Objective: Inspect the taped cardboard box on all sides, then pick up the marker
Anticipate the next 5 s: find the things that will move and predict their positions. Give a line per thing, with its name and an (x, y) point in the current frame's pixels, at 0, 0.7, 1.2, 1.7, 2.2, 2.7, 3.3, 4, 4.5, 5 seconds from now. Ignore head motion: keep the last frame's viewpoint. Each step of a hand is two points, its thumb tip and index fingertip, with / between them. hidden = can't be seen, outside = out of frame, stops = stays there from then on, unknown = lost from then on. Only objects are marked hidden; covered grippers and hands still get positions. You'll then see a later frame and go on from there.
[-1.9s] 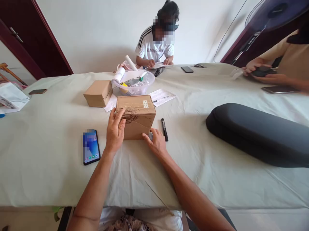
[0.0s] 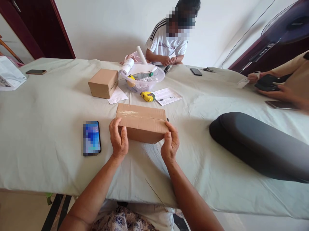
taped cardboard box with scribbles: (141, 123) (141, 124) (143, 122) (142, 121) (131, 117) (140, 119) (141, 118) (146, 119) (146, 118) (149, 120)
left hand: (123, 127)/(120, 118) (146, 142)/(133, 118) (142, 142)/(135, 118) (143, 138)/(135, 125) (120, 127)/(115, 119) (118, 124)/(119, 121) (122, 122)/(124, 124) (141, 134)/(124, 116) (145, 138)/(124, 117) (134, 129)/(128, 115)
right hand: (168, 132)/(165, 123) (159, 136)/(166, 129) (166, 133)/(165, 135) (150, 137)/(156, 137) (147, 135)/(148, 128) (148, 136)/(157, 121) (145, 137)/(157, 122) (139, 141)/(147, 128) (138, 141)/(141, 130) (153, 133)/(167, 121)

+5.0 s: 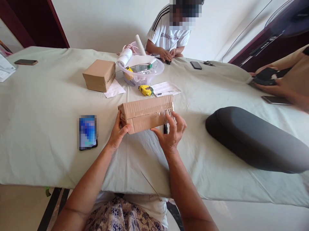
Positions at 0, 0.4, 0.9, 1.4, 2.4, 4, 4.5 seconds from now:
taped cardboard box with scribbles: (146, 114) (144, 111) (147, 107) (143, 107) (145, 110) (150, 112) (131, 109)
left hand: (130, 123)/(124, 109) (121, 120)/(122, 108) (127, 123)/(127, 116) (126, 131)/(114, 111) (123, 130)/(126, 118) (137, 138)/(121, 109) (120, 122)/(114, 106)
right hand: (150, 128)/(164, 115) (167, 122)/(167, 115) (171, 123)/(171, 116) (163, 132)/(164, 126) (158, 143)/(157, 138) (174, 125)/(166, 122) (164, 123)/(159, 119)

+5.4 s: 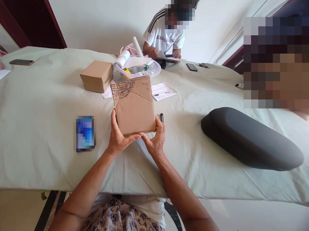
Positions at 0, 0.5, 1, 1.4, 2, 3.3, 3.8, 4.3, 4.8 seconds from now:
taped cardboard box with scribbles: (134, 106) (133, 107) (132, 109) (132, 111) (135, 112) (136, 113) (137, 110) (136, 110) (134, 109)
left hand: (140, 136)/(113, 109) (136, 131)/(118, 107) (124, 120)/(119, 109) (118, 116)/(115, 111) (113, 115)/(118, 113) (123, 124)/(121, 114) (129, 125)/(117, 114) (132, 128)/(113, 110) (135, 129)/(114, 111)
right hand: (140, 131)/(154, 116) (150, 128)/(152, 119) (151, 130)/(150, 122) (151, 126)/(150, 121) (141, 131)/(150, 115) (143, 134)/(144, 125) (147, 130)/(144, 125) (143, 131)/(140, 126) (138, 133)/(136, 126)

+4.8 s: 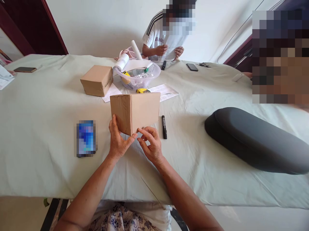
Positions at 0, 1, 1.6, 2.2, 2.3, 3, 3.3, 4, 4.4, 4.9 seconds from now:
taped cardboard box with scribbles: (135, 113) (138, 109) (133, 117) (133, 120) (130, 119) (133, 115) (136, 116) (137, 114) (136, 113) (134, 111)
left hand: (136, 133)/(114, 115) (116, 124)/(114, 114) (108, 119)/(109, 123) (114, 120)/(105, 119) (120, 122)/(107, 118) (132, 128)/(117, 117) unknown
right hand: (140, 137)/(137, 130) (157, 126)/(161, 124) (156, 131)/(153, 131) (155, 131)/(151, 129) (144, 137)/(141, 132) (137, 142)/(134, 134) (139, 138)/(144, 128) (162, 125)/(158, 126) (161, 127)/(155, 123) (159, 127)/(155, 123)

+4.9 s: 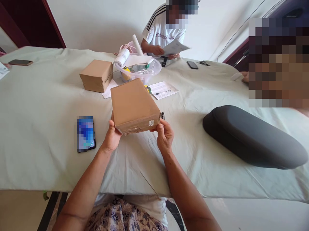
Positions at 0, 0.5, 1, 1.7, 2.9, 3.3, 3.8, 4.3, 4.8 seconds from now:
taped cardboard box with scribbles: (135, 107) (140, 111) (140, 112) (141, 108) (138, 109) (134, 109) (130, 109) (136, 111) (137, 117)
left hand: (110, 119)/(124, 110) (136, 128)/(120, 110) (139, 130)/(121, 113) (130, 125)/(125, 115) (124, 123)/(124, 114) (120, 121)/(113, 111) (123, 123)/(123, 116) (129, 125)/(123, 109) (126, 125)/(122, 110)
right hand: (159, 124)/(155, 120) (157, 125)/(156, 122) (140, 130)/(155, 123) (161, 128)/(158, 121) (159, 130)/(157, 119) (142, 131)/(142, 129) (145, 127)/(151, 117) (146, 127)/(145, 115) (148, 134)/(146, 119)

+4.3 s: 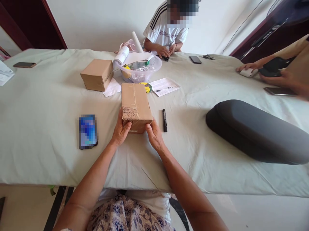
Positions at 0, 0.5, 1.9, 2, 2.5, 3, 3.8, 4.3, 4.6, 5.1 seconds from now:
taped cardboard box with scribbles: (136, 108) (137, 114) (142, 108) (140, 108) (140, 106) (140, 107) (136, 105) (134, 104) (132, 103) (130, 104)
black marker: (165, 120) (165, 120) (165, 120) (165, 120) (165, 120) (165, 120) (165, 120) (166, 117) (183, 121) (154, 121)
left hand: (128, 121)/(123, 107) (126, 121)/(122, 107) (137, 128)/(129, 111) (137, 128)/(128, 110) (131, 125)/(126, 110) (136, 128)/(135, 115) (129, 124)/(127, 112) (126, 123)/(125, 111) stops
right hand: (146, 124)/(145, 112) (148, 130)/(146, 116) (160, 119)/(152, 115) (159, 119)/(151, 116) (155, 122)/(162, 107) (143, 117)/(153, 109) (166, 113)/(163, 106) (165, 117)/(161, 116) (170, 124)/(172, 113) (145, 120)/(144, 116)

